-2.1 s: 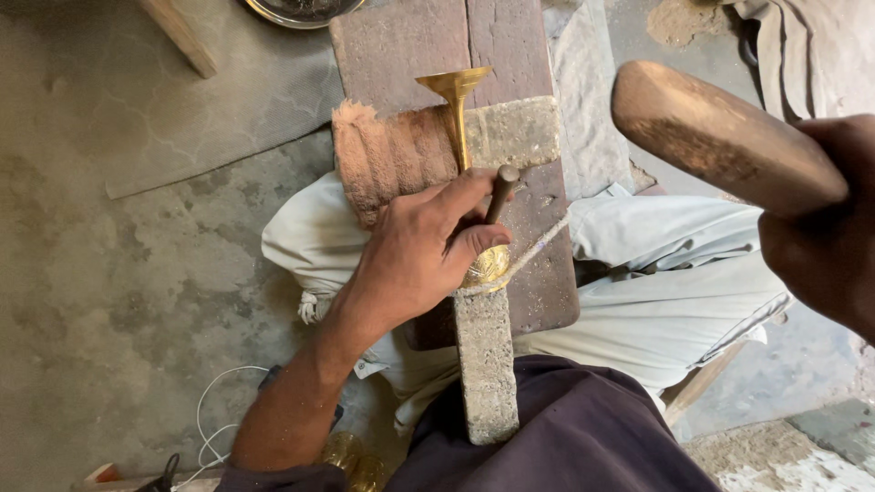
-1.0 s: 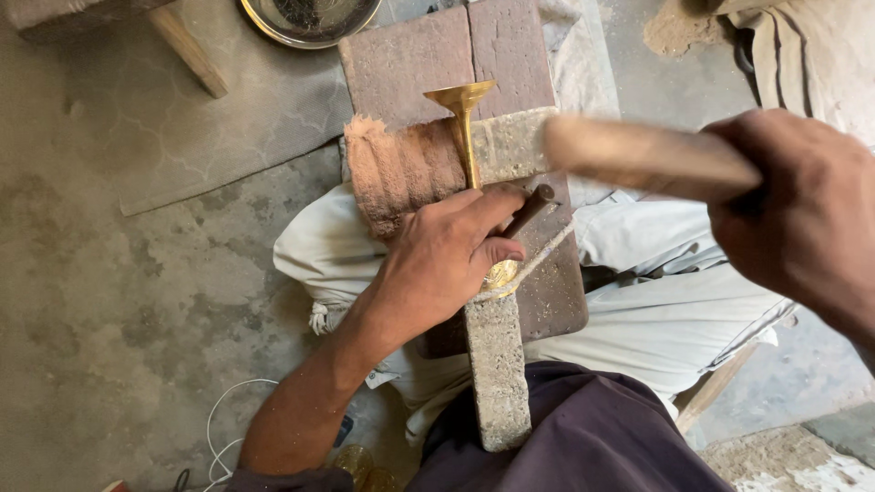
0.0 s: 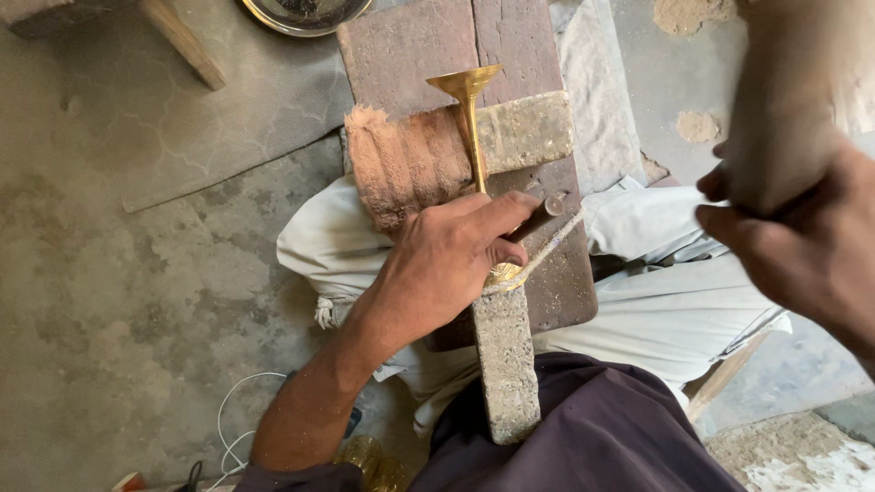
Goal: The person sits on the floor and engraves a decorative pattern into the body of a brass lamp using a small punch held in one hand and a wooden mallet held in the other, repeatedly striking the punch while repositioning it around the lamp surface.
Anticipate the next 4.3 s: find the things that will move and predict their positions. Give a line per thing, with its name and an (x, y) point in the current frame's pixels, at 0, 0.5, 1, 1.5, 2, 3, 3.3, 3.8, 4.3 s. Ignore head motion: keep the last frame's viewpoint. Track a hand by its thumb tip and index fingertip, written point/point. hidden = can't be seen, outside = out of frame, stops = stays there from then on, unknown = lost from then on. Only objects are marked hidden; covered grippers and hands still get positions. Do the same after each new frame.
wooden mallet stick: (786, 102) (674, 195) (675, 233) (641, 356) (609, 347) (609, 347) (609, 347) (600, 345) (788, 236)
small metal punch: (536, 221) (538, 230) (485, 227) (428, 300) (439, 349) (438, 284) (432, 295) (463, 219) (503, 195)
goblet-shaped brass lamp: (479, 172) (479, 172) (479, 172) (479, 172) (480, 191) (481, 190) (478, 178) stops
white knotted rope: (520, 279) (520, 279) (520, 279) (480, 299) (459, 359) (493, 280) (491, 279) (326, 308) (326, 308)
left hand: (497, 239)/(529, 214) (498, 246)/(533, 230) (490, 250)/(496, 225) (453, 318)/(438, 295) (466, 369)/(448, 346) (464, 302)/(445, 288) (457, 308)/(438, 290) (504, 238)/(468, 204) (538, 217)/(511, 196)
right hand: (713, 206)/(723, 170) (733, 210)/(745, 181) (714, 284)/(727, 251) (608, 310)/(626, 279) (493, 249)/(506, 176) (523, 247)/(525, 195) (616, 251)/(622, 248) (574, 324)/(595, 301) (755, 306)/(804, 278)

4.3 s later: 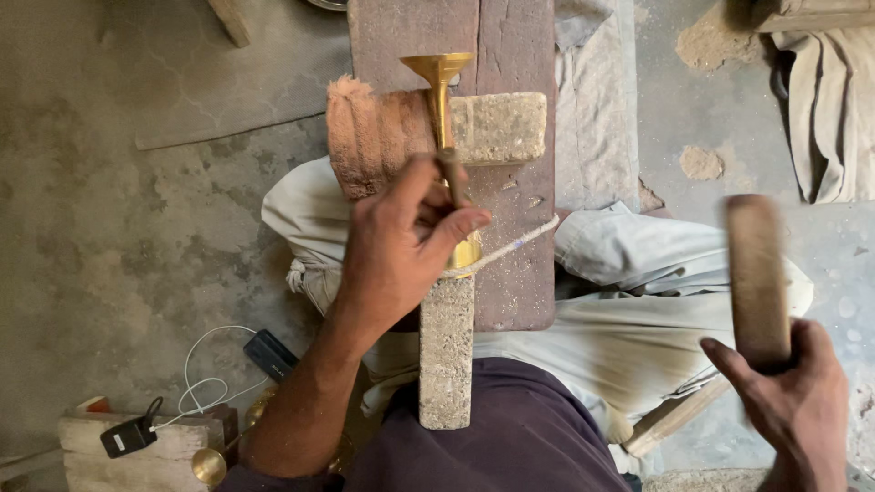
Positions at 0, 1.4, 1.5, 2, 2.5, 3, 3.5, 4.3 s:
wooden mallet stick: (759, 284) (684, 235) (672, 258) (726, 279) (747, 262) (738, 277) (835, 218) (756, 61)
small metal punch: (455, 180) (556, 211) (556, 215) (553, 233) (535, 230) (516, 230) (329, 183) (375, 178)
left hand: (484, 208)/(464, 183) (523, 227)/(530, 208) (526, 224)/(539, 208) (515, 233)/(539, 219) (496, 230)/(536, 212) (492, 256)/(513, 217) (360, 196)/(345, 184) (392, 206)/(392, 184)
right hand: (705, 345)/(761, 326) (642, 304)/(671, 265) (631, 303)/(671, 271) (620, 318)/(677, 289) (655, 318)/(697, 282) (675, 308)/(692, 268) (744, 304)/(763, 275) (731, 182)/(738, 184)

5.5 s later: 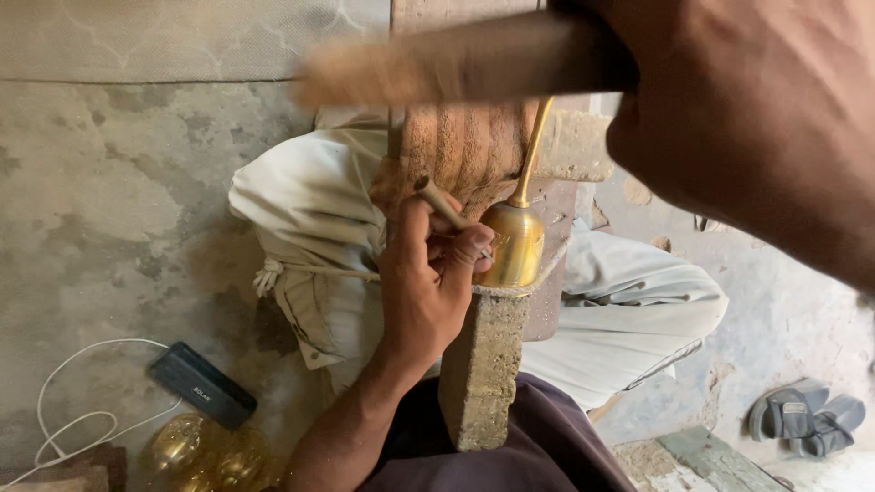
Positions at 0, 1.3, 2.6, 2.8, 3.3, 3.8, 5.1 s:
wooden mallet stick: (465, 61) (495, 178) (779, 147) (777, 159) (700, 247) (748, 246) (725, 109)
small metal punch: (443, 206) (485, 260) (595, 208) (617, 209) (636, 237) (634, 249) (489, 184)
left hand: (485, 229)/(459, 217) (525, 273)/(501, 259) (598, 246)/(589, 200) (613, 246)/(613, 203) (599, 240)/(611, 230) (597, 248)/(614, 236) (512, 224)/(495, 196)
right hand: (642, 58)/(583, 20) (692, 166)/(645, 121) (755, 221)/(806, 169) (744, 230)/(778, 184) (676, 281)/(702, 252) (680, 292)/(707, 270) (707, 157)/(696, 111)

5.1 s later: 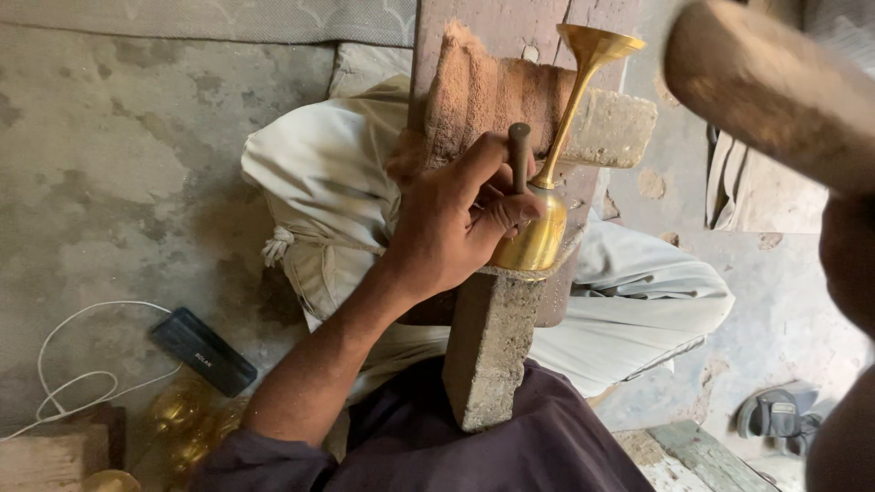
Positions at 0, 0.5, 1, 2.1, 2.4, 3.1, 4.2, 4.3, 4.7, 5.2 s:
wooden mallet stick: (777, 96) (582, 96) (574, 94) (630, 128) (650, 209) (595, 169) (700, 188) (808, 169) (724, 223) (764, 330)
small metal punch: (520, 161) (495, 175) (481, 190) (512, 221) (503, 232) (484, 256) (602, 206) (613, 194) (620, 218) (620, 266)
goblet-shaped brass lamp: (551, 164) (551, 164) (551, 164) (551, 164) (551, 164) (549, 193) (575, 172) stops
white knotted rope: (517, 273) (517, 273) (517, 273) (517, 273) (517, 273) (529, 290) (537, 277) stops
left hand: (541, 205)/(524, 174) (529, 209)/(501, 198) (523, 215)/(496, 209) (547, 240)/(518, 218) (559, 259)/(545, 242) (500, 285)/(481, 270) (609, 240)/(612, 184) (609, 243)/(617, 180) (604, 256)/(631, 209) (564, 250)/(647, 247)
right hand: (749, 146)/(744, 96) (697, 70)/(646, 35) (717, 94)/(666, 57) (811, 154)/(760, 100) (791, 203)/(777, 154) (551, 237)/(575, 181) (781, 246)/(854, 192) (779, 237)/outside (752, 272)/(803, 226) (712, 337)/(748, 315)

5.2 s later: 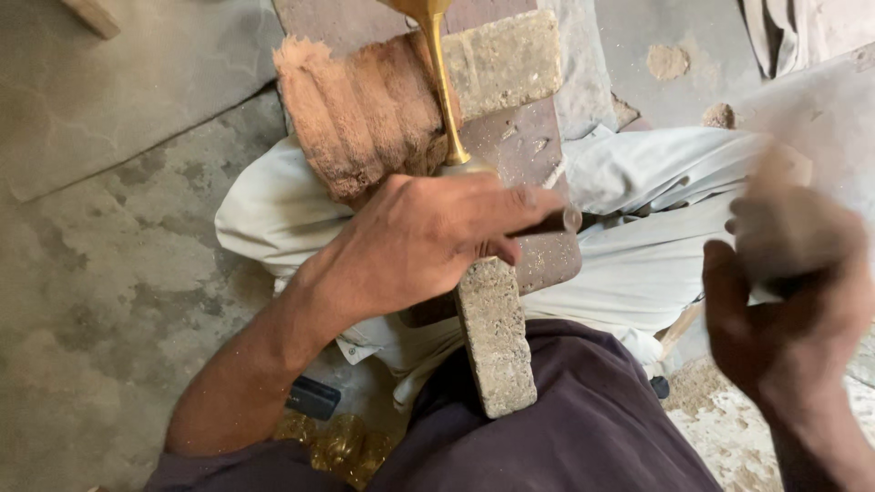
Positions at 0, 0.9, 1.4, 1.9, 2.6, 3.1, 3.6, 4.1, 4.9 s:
wooden mallet stick: (782, 225) (763, 190) (810, 181) (444, 136) (260, 295) (559, 11) outside (772, 104) (796, 206)
small metal punch: (552, 221) (455, 180) (521, 190) (417, 212) (428, 208) (436, 205) (506, 161) (493, 137) (569, 237)
left hand: (494, 223)/(565, 194) (480, 221)/(457, 170) (516, 223)/(529, 180) (457, 227)/(427, 207) (430, 239)/(414, 233) (473, 235)/(443, 209) (521, 203)/(498, 152) (505, 193)/(479, 156) (531, 207)/(563, 199)
right hand: (724, 250)/(750, 215) (718, 255)/(785, 219) (765, 181)/(793, 143) (636, 63)/outside (447, 227)/(235, 154) (755, 49)/outside (822, 74)/(790, 6) (810, 162)/(809, 102) (711, 209)/(765, 178)

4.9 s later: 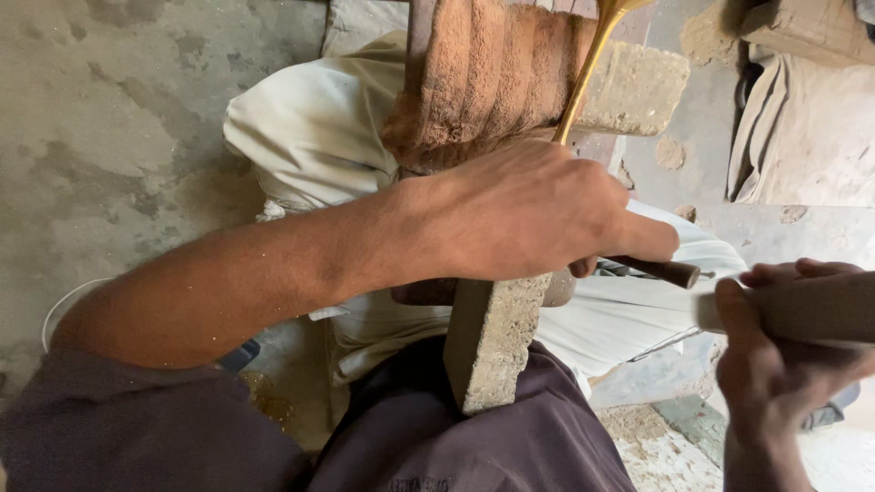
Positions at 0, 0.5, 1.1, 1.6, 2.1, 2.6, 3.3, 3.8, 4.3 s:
wooden mallet stick: (807, 306) (822, 290) (667, 100) (588, 104) (559, 54) outside (830, 202) (829, 236) (647, 123)
small metal punch: (654, 268) (630, 246) (540, 178) (475, 205) (459, 184) (472, 175) (611, 230) (577, 202) (509, 183)
left hand: (632, 228)/(656, 232) (580, 224)/(641, 219) (555, 210)/(546, 175) (509, 222)/(492, 205) (495, 208)/(479, 199) (509, 206)/(488, 194) (550, 221)/(603, 216) (551, 220)/(591, 176) (529, 220)/(510, 179)
right hand: (732, 286)/(791, 276) (770, 278)/(825, 258) (767, 105)/(790, 39) (731, 78)/(750, 16) (716, 75)/(735, 21) (663, 56)/(684, 8) (773, 236)/(811, 223) (764, 198)/(803, 191) (734, 145)/(778, 137)

